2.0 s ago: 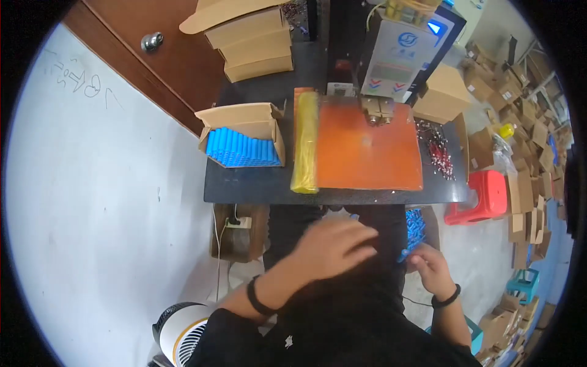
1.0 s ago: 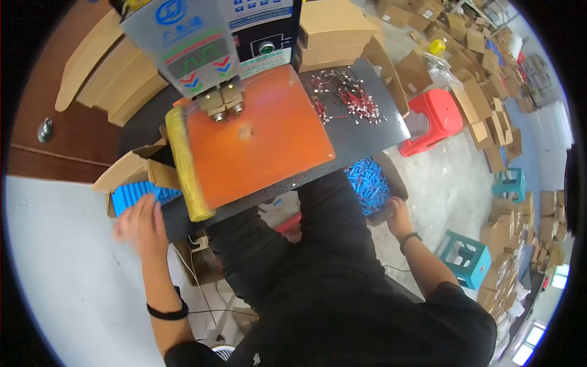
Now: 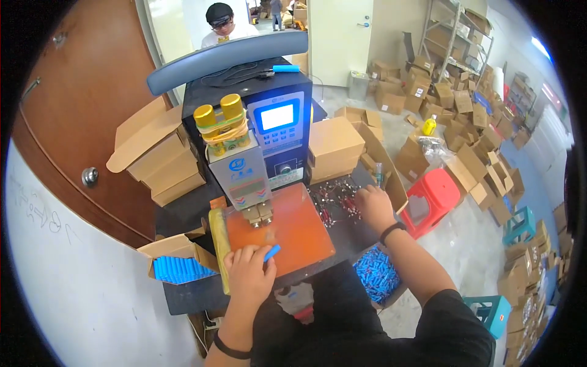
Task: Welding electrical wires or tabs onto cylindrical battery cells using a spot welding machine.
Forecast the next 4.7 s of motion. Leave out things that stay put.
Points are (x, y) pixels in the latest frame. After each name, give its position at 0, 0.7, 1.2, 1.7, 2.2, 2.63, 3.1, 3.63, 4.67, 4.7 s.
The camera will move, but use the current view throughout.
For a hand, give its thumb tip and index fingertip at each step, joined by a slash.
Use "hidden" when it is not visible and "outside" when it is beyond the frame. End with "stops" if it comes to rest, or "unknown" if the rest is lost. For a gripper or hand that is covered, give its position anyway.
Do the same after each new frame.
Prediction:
blue cylindrical battery cell: (271, 253) (273, 253) (257, 251) (262, 241) (270, 235) (271, 231) (271, 232) (271, 239) stops
red and black wire lead: hidden (346, 192) (324, 215) (304, 235) (305, 231) (303, 227) (303, 229) hidden hidden hidden
left hand: (271, 260)/(268, 250) (273, 260)/(270, 249) (259, 257)/(254, 248) (265, 249)/(257, 238) (268, 243)/(260, 232) (270, 240)/(262, 230) (271, 240)/(262, 230) (273, 247)/(264, 247) (275, 249)/(270, 234) (275, 246)/(270, 231)
right hand: (359, 200)/(360, 199) (348, 184)/(345, 178) (319, 218)/(320, 216) (312, 238)/(314, 236) (323, 228)/(322, 231) (322, 226)/(319, 226) (320, 228)/(318, 229) (312, 234)/(313, 232) (290, 237)/(291, 236) (292, 235)/(293, 234)

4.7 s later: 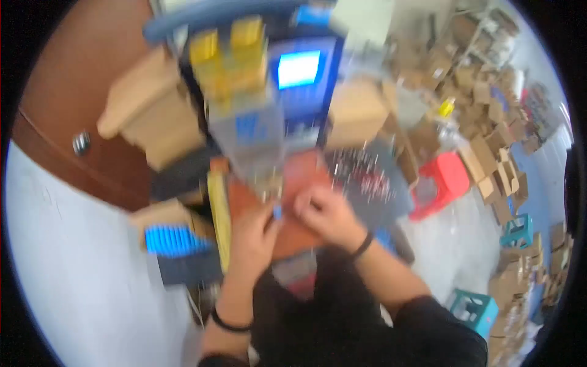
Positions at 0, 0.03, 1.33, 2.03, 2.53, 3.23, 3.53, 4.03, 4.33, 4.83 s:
blue cylindrical battery cell: (277, 213) (278, 210) (276, 199) (309, 219) hidden hidden hidden hidden hidden hidden
red and black wire lead: hidden hidden (288, 199) (324, 216) hidden hidden hidden hidden hidden hidden
blue cylindrical battery cell: hidden hidden hidden hidden (185, 235) (271, 229) (269, 227) (275, 224) (283, 212) (272, 201)
red and black wire lead: hidden hidden hidden hidden hidden hidden (375, 179) (388, 169) (339, 199) (313, 191)
left hand: (280, 222)/(276, 205) (281, 219)/(276, 201) (276, 211)/(268, 196) (275, 244)/(268, 235) (192, 250)/(191, 241) (275, 233)/(270, 220) (276, 230)/(270, 218) (280, 227)/(274, 215) (288, 222)/(281, 209) (275, 211)/(268, 196)
right hand: (299, 210)/(300, 208) (302, 207)/(303, 206) (297, 202)/(296, 200) (329, 213)/(328, 217) (393, 262)/(391, 264) (364, 184)/(367, 180) (378, 173)/(382, 170) (395, 173)/(394, 168) (363, 200)/(361, 193) (336, 191)/(332, 190)

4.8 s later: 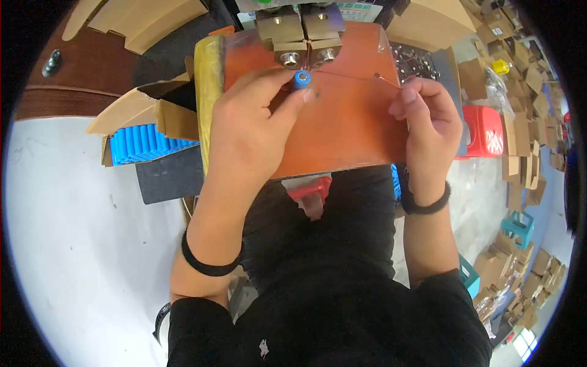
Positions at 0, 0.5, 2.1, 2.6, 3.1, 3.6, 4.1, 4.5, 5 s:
blue cylindrical battery cell: (301, 81) (307, 77) (307, 82) (309, 78) (312, 75) (306, 74) (310, 102) (448, 186) hidden
red and black wire lead: (371, 80) (375, 92) (335, 77) (331, 71) (331, 73) (327, 68) (333, 84) (454, 193) hidden
left hand: (304, 96)/(295, 71) (312, 94)/(298, 73) (308, 99)/(298, 92) (310, 98)/(297, 88) (311, 96)/(298, 83) (307, 92)/(296, 79) (309, 113)/(299, 95) (247, 190)/(243, 172) (161, 149)/(162, 127)
right hand: (408, 91)/(402, 88) (413, 106)/(409, 99) (358, 63)/(351, 73) (347, 62)/(342, 72) (361, 71)/(349, 78) (346, 57)/(341, 66) (344, 76)/(337, 87) (477, 179)/(469, 180) (417, 186)/(420, 175)

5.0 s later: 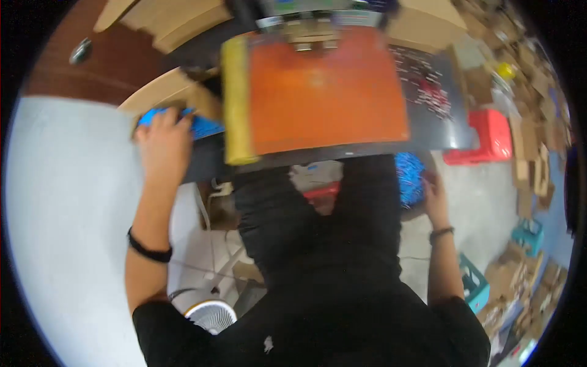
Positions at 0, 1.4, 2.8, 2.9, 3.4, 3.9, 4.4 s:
blue cylindrical battery cell: (186, 113) (312, 96) (295, 106) (284, 110) (302, 79) (308, 74) (311, 74)
red and black wire lead: hidden (418, 74) (379, 99) (370, 98) (366, 87) (373, 65) (365, 64)
left hand: (183, 135)/(185, 116) (320, 105)/(312, 87) (290, 113)/(288, 97) (280, 120)/(283, 100) (305, 90)/(298, 83) (311, 86)/(298, 76) (313, 86)/(300, 70)
right hand: (423, 182)/(425, 171) (430, 79)/(428, 82) (399, 109)/(401, 112) (395, 110)/(398, 111) (389, 81)/(387, 83) (400, 69)/(399, 72) (404, 62)/(400, 68)

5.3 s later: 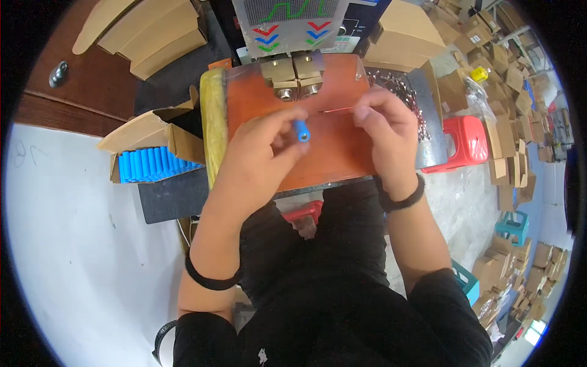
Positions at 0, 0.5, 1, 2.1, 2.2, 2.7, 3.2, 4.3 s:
blue cylindrical battery cell: (302, 131) (297, 107) (296, 105) hidden hidden hidden hidden hidden
red and black wire lead: (338, 110) (322, 103) (320, 119) hidden hidden hidden hidden hidden
blue cylindrical battery cell: hidden hidden hidden hidden (143, 181) (284, 140) (295, 131) (299, 115)
red and black wire lead: hidden hidden hidden hidden hidden hidden (400, 110) (346, 148)
left hand: (302, 136)/(300, 117) (298, 123)/(291, 114) (297, 120)/(286, 109) (170, 171)/(169, 157) (154, 174)/(151, 159) (278, 154)/(278, 133) (292, 144)/(286, 122) (297, 129)/(289, 111)
right hand: (359, 106)/(358, 106) (339, 101)/(334, 104) (333, 99)/(330, 105) (411, 195)/(414, 193) (422, 189)/(423, 188) (390, 132)/(393, 121) (402, 114)/(406, 111) (373, 162)/(384, 156)

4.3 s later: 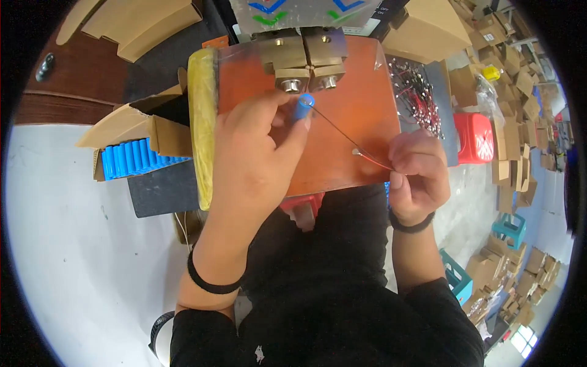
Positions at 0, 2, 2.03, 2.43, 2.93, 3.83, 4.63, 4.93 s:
blue cylindrical battery cell: (304, 106) (306, 96) (305, 97) (321, 112) hidden hidden hidden hidden
red and black wire lead: (358, 150) (337, 97) (336, 97) (350, 103) hidden hidden hidden hidden
left hand: (301, 122)/(292, 101) (308, 113)/(297, 96) (308, 113)/(297, 96) (318, 130)/(308, 106) (167, 160)/(162, 148) (270, 161)/(279, 135) (275, 153)/(288, 128) (271, 154)/(281, 129)
right hand: (388, 168)/(401, 164) (358, 107)/(358, 103) (357, 107)/(357, 103) (373, 106)/(372, 107) (432, 194)/(431, 197) (394, 115)/(399, 114) (428, 123)/(432, 117) (416, 128)/(421, 120)

